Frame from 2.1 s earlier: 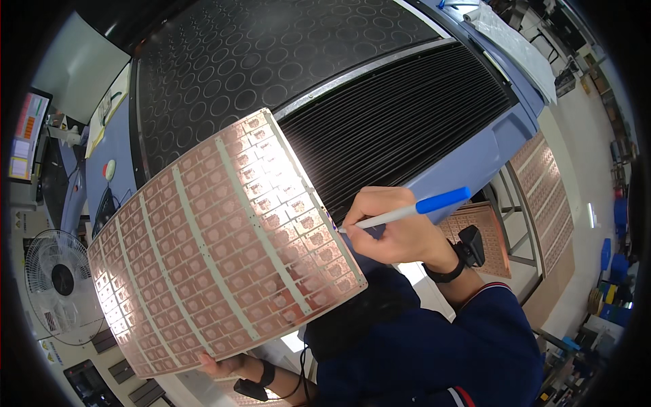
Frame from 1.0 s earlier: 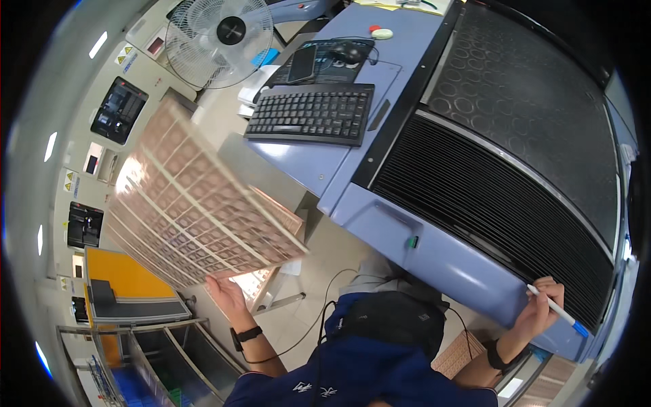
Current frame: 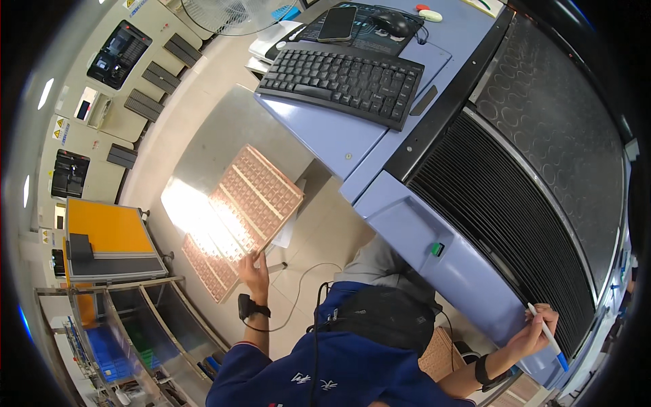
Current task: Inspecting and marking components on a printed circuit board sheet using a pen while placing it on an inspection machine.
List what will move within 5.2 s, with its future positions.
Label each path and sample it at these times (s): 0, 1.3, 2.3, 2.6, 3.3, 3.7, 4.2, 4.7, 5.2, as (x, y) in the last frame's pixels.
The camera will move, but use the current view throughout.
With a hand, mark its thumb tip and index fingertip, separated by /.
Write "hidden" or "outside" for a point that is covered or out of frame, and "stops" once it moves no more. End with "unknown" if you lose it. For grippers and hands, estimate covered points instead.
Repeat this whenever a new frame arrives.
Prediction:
white pen with blue cap: (549, 336) (548, 334) outside (462, 405) outside outside (518, 390) (582, 287) (532, 195)
copper circuit board sheet: (240, 219) (248, 234) stops
copper circuit board sheet: outside outside outside outside hidden hidden hidden (587, 229) (577, 174)
left hand: (262, 252)/(252, 250) (262, 245)/(253, 231) (296, 188)/(291, 186) (299, 186)/(293, 183) (287, 188)/(284, 183) (290, 192)/(286, 188) (324, 186)/(321, 176) (299, 211)/(295, 195) (292, 216)/(289, 196)
right hand: (539, 313)/(535, 315) (537, 308)/(534, 308) (467, 406)/outside outside unknown

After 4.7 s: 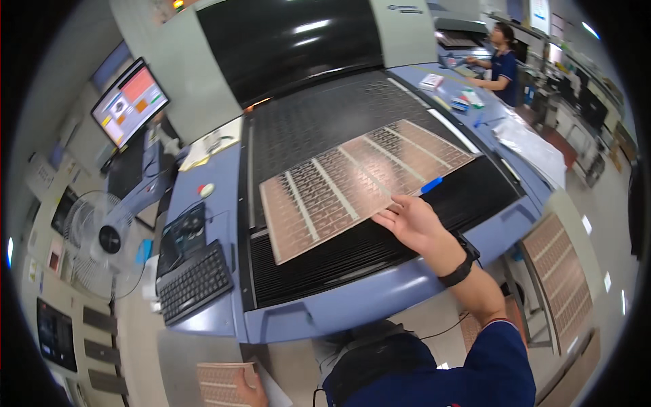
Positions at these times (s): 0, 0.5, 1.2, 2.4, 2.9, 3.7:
white pen with blue cap: (423, 189) (337, 215) (331, 229) (368, 210) (360, 210) (357, 208)
copper circuit board sheet: (361, 183) (337, 165) (324, 168) (264, 120) hidden hidden
left hand: (255, 376)/(246, 371) (254, 383)/(240, 374) (203, 330)/(190, 324) (298, 237)/(304, 229) (334, 231)/(326, 222) (332, 234)/(329, 233)
right hand: (392, 192)/(379, 195) (325, 212)/(328, 192) (317, 237)/(319, 212) (364, 207)/(359, 203) (363, 210)/(352, 203) (359, 214)/(342, 192)

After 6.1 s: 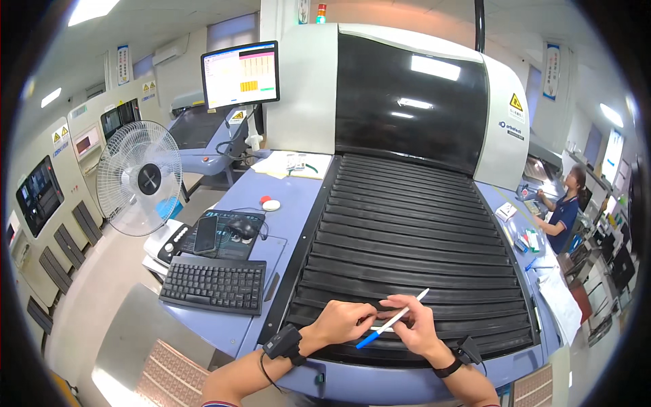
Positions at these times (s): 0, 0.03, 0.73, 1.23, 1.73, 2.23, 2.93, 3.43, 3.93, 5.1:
white pen with blue cap: (393, 319) (393, 320) (393, 320) (391, 321) (390, 319) (389, 320) (389, 321) (433, 277) (439, 278) (508, 243)
copper circuit board sheet: (396, 175) (396, 175) (396, 175) (396, 175) (396, 175) (396, 175) (396, 175) (396, 175) (401, 235) (440, 215)
left hand: (373, 317)/(374, 314) (373, 318)/(373, 314) (375, 320)/(375, 317) (372, 321)/(373, 317) (370, 320)/(370, 318) (370, 323)/(370, 321) (372, 322)/(371, 321) (335, 268)/(325, 263) (346, 255)/(330, 248) (341, 269)/(336, 265)
right hand: (397, 322)/(390, 298) (396, 322)/(390, 298) (394, 321)/(390, 299) (393, 322)/(386, 300) (389, 322)/(382, 300) (390, 324)/(383, 300) (391, 322)/(385, 300) (432, 278)/(435, 260) (430, 277)/(433, 260) (475, 238)/(460, 240)

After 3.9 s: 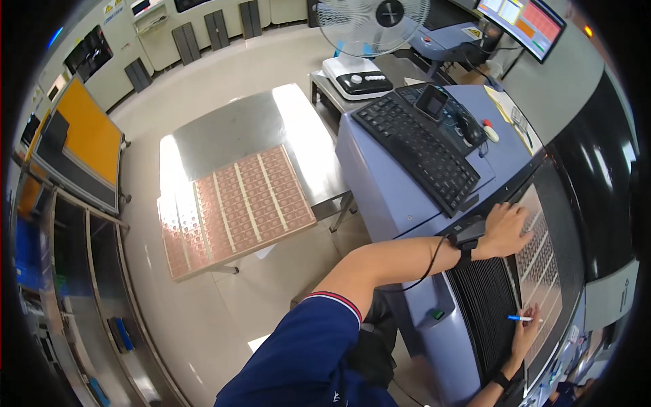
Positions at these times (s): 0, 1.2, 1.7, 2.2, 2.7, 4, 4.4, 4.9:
white pen with blue cap: (526, 318) (564, 354) (516, 325) (509, 329) (504, 325) (512, 325) (510, 330) (511, 334)
copper circuit board sheet: (538, 259) (561, 278) (542, 282) (542, 274) (543, 276) (584, 271) (584, 271) hidden
left hand: (524, 237)/(519, 219) (519, 244)/(520, 238) (509, 255)/(516, 239) (495, 248)/(491, 233) (493, 240)/(488, 224) (378, 230)/(386, 216) (377, 231)/(386, 218) (382, 235)/(391, 222)
right hand: (525, 312)/(536, 303) (561, 323)/(555, 312) (522, 313)/(526, 313) (512, 316)/(519, 311) (507, 314)/(515, 311) (521, 313)/(524, 309) stops

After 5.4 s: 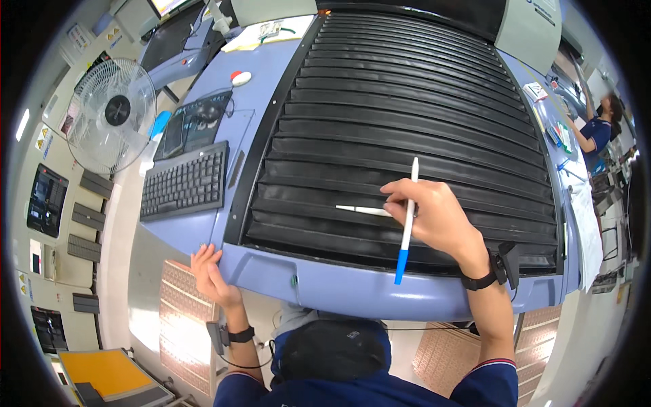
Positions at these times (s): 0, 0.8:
left hand: (208, 264)/(217, 251) (349, 179)/(347, 180)
right hand: (389, 208)/(389, 191) (393, 230)/(386, 211)

